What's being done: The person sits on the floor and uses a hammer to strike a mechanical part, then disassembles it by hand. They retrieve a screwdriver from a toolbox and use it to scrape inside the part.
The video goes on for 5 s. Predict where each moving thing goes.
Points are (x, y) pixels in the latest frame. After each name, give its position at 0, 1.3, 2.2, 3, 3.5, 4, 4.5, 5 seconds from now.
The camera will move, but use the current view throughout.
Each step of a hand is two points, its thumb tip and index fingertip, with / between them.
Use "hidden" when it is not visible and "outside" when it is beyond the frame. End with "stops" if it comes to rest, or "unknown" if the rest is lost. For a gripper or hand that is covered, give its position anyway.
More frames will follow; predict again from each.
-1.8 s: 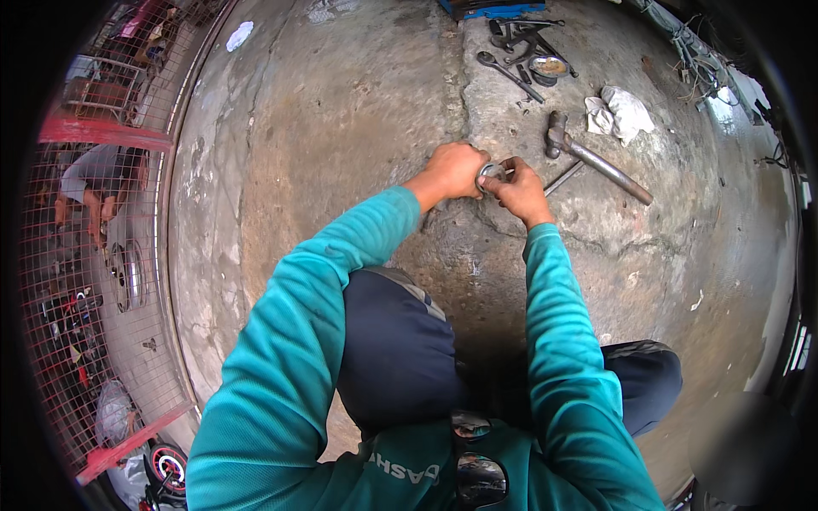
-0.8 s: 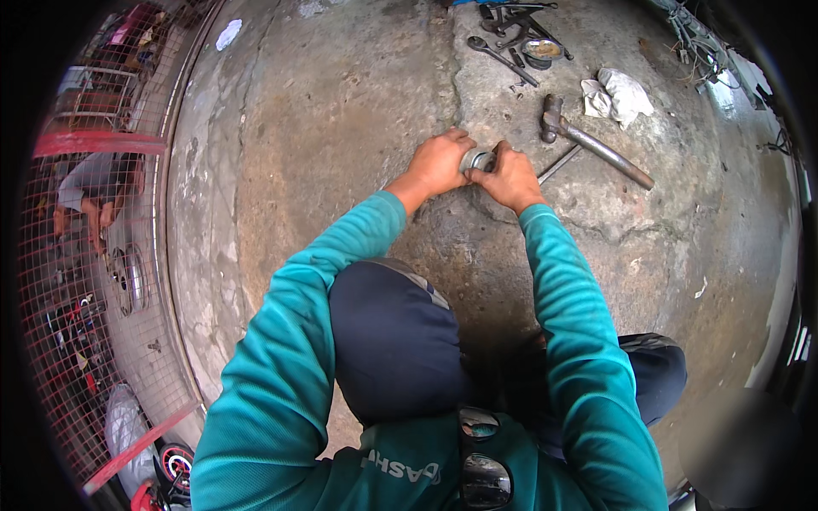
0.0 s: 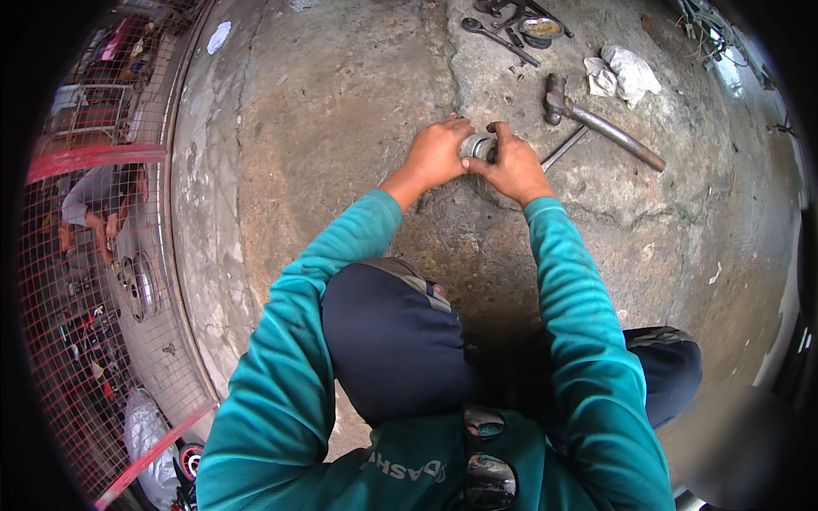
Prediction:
metal gearbox with orange gasket: (470, 148) (454, 152) (491, 164) (492, 165) (496, 163) (496, 165) (451, 168) (445, 195)
left hand: (469, 160)/(471, 128) (457, 168)/(454, 134) (484, 167)/(492, 144) (486, 178)/(485, 159) (490, 175)/(486, 157) (493, 174)/(486, 160) (500, 179)/(495, 162) (506, 211)/(498, 181)
right hand: (467, 162)/(493, 135) (461, 173)/(483, 142) (483, 187)/(507, 169) (491, 182)/(513, 173) (496, 180)/(521, 171) (493, 175)/(507, 176) (507, 189)/(512, 173) (496, 207)/(498, 177)

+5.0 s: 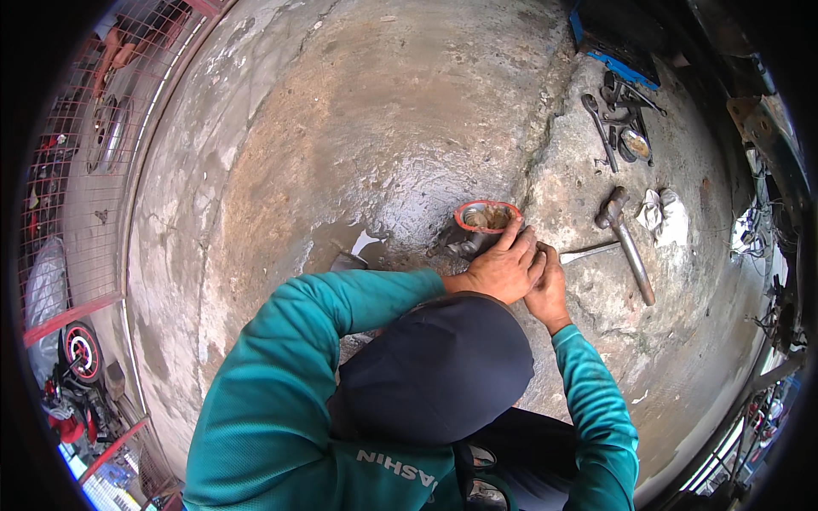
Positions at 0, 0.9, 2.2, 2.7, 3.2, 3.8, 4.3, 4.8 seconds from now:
metal gearbox with orange gasket: (483, 230) (488, 246) (483, 268) (518, 242) (573, 261) (636, 242) (598, 247) (581, 244)
left hand: (532, 277)/(538, 248) (536, 282)/(550, 246) (447, 302)/(460, 225) (489, 256)/(489, 200) (538, 284)/(576, 217) (593, 247)/(638, 183) (558, 249)/(581, 200) (544, 253)/(564, 204)
right hand: (520, 266)/(535, 242) (534, 261)/(540, 236) (524, 279)/(524, 243) (549, 285)/(559, 239) (582, 324)/(614, 266) (640, 304)/(657, 280) (608, 298)/(626, 264) (592, 289)/(605, 272)

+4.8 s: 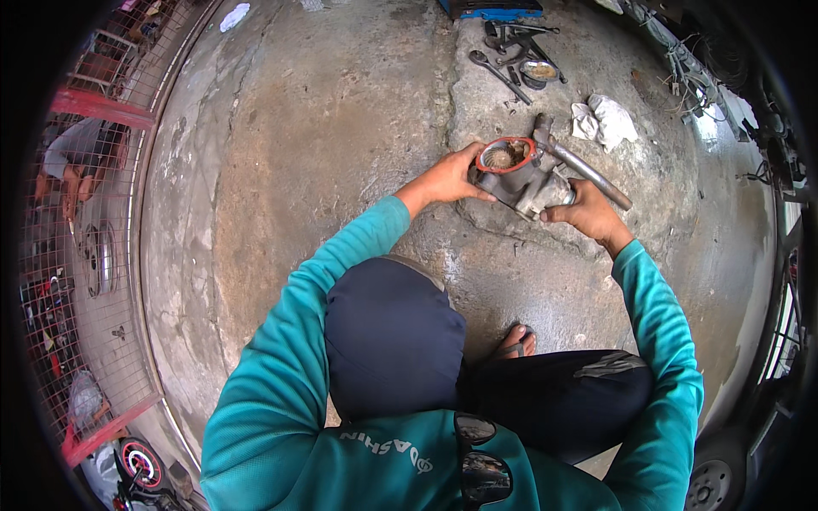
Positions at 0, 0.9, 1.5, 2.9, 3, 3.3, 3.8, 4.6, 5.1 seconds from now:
metal gearbox with orange gasket: (520, 176) (524, 109) (577, 111) (597, 144) (598, 146) (586, 118) (541, 106) (538, 135) (528, 135)
left hand: (490, 201)/(490, 150) outside (526, 11)/(526, 31) (574, 111)/(583, 64) (574, 113)/(582, 65) (567, 97)/(559, 48) (539, 79)/(501, 34) (570, 131)/(556, 69) (556, 133)/(547, 71)
right hand: (546, 211)/(558, 192) (549, 211)/(519, 141) (589, 181)/(532, 179) (602, 201)/(532, 211) (601, 202)/(532, 212) (589, 179)/(528, 202) (550, 171)/(504, 183) (531, 189)/(491, 201) (508, 189)/(488, 199)

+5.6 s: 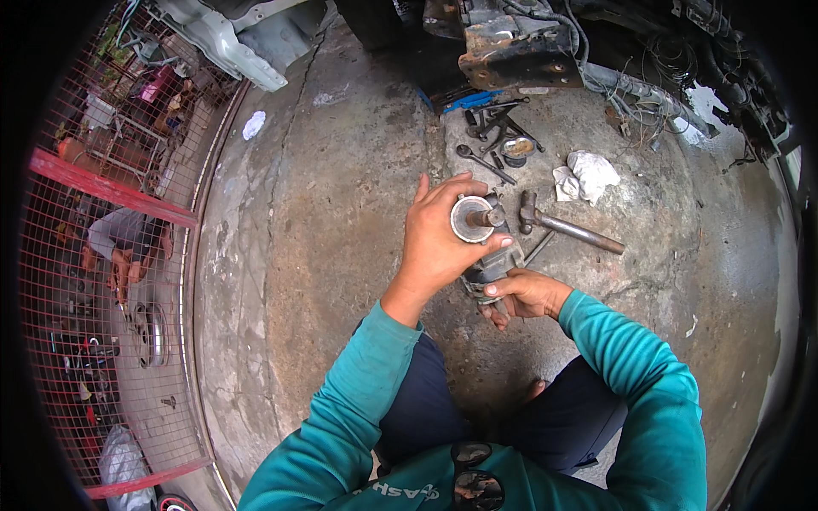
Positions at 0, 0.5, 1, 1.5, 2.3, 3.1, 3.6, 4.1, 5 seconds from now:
metal gearbox with orange gasket: (489, 245) (498, 252) (479, 237) (478, 240) (484, 205) (489, 206) (509, 221) (511, 238) hidden
left hand: (504, 241)/(485, 194) (513, 254)/(499, 203) (495, 225)/(469, 178) (493, 224)/(465, 184) (483, 219)/(446, 161) (409, 178)/(437, 170) (454, 226)/(431, 225) (440, 349)/(430, 338) (672, 252)/(655, 248)
right hand: (485, 289)/(477, 299) (486, 295)/(479, 304) (485, 285)/(475, 289) (484, 292)/(473, 297) (478, 263)/(487, 241) (511, 237)/(533, 189) (494, 257)/(501, 259) (519, 333)/(522, 321) outside

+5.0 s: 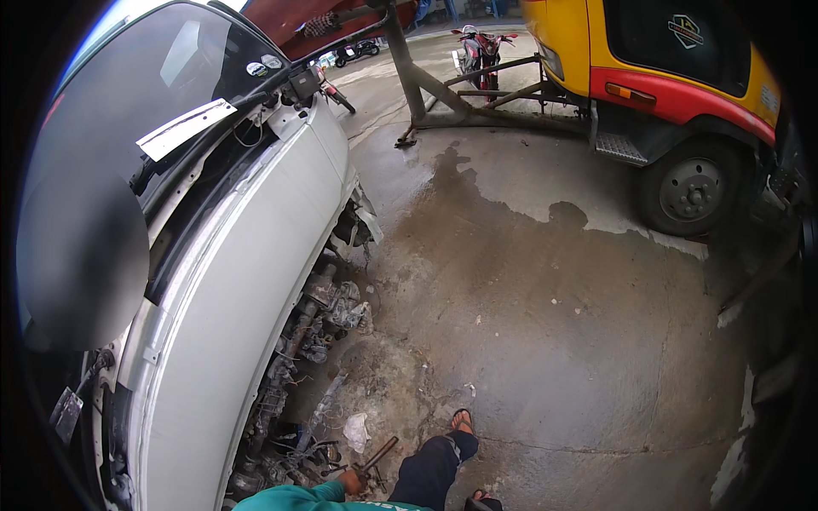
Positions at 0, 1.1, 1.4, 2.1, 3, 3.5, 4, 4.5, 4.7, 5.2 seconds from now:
left hand: (363, 488)/(365, 485) (406, 276)/(404, 287) (410, 224)/(411, 234) (353, 184)/(354, 189) (283, 162)/(285, 166) (291, 158)/(293, 160) (239, 147)/(238, 152) (255, 131)/(253, 131) stops
right hand: (547, 510)/outside (542, 220)/(542, 224) (517, 186)/(519, 190) (424, 110)/(427, 111) (347, 113)/(351, 114) (293, 123)/(296, 124) (276, 131)/(278, 132) (278, 121)/(280, 121) (286, 118)/(287, 118) (295, 130)/(297, 130)

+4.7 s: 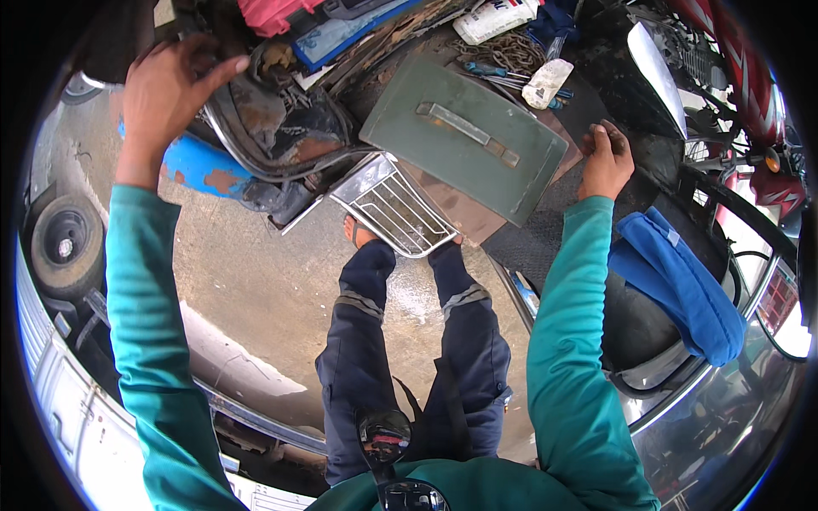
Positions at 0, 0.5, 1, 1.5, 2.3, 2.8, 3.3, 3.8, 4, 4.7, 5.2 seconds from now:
blue-handled screwdriver: (500, 73) (500, 73) (500, 73) (510, 82) (556, 207) (568, 143) outside (347, 143) (362, 192) (474, 141) (481, 285)
green metal toolbox lid: (465, 137) (465, 137) (465, 137) (465, 137) (465, 137) (463, 137) (386, 40) (304, 56) (303, 55) (305, 56) (296, 49)
dark-handled pliers: hidden hidden hidden hidden hidden hidden hidden (486, 116) (486, 116) (500, 115) (485, 288)
small white block: (547, 83) (552, 84) (572, 116) stops
left hand: (233, 61)/(208, 44) (194, 65)/(185, 58) (189, 73)/(185, 69) (189, 72)/(185, 69) (208, 62)/(197, 61) (218, 57)/(209, 54) (212, 56)/(218, 8) (233, 66)/(227, 11) (230, 69)/(223, 27) (223, 73)/(225, 22) (263, 23)/(241, 1)
right hand: (596, 127)/(598, 121) (534, 116)/(536, 95) (554, 107)/(554, 100) (525, 85)/(519, 77) (544, 188)/(535, 199) (549, 153)/(551, 166) outside/(472, 30) (346, 171)/(363, 166) (345, 193)/(361, 180) (477, 158)/(486, 147) (464, 298)/(473, 295)

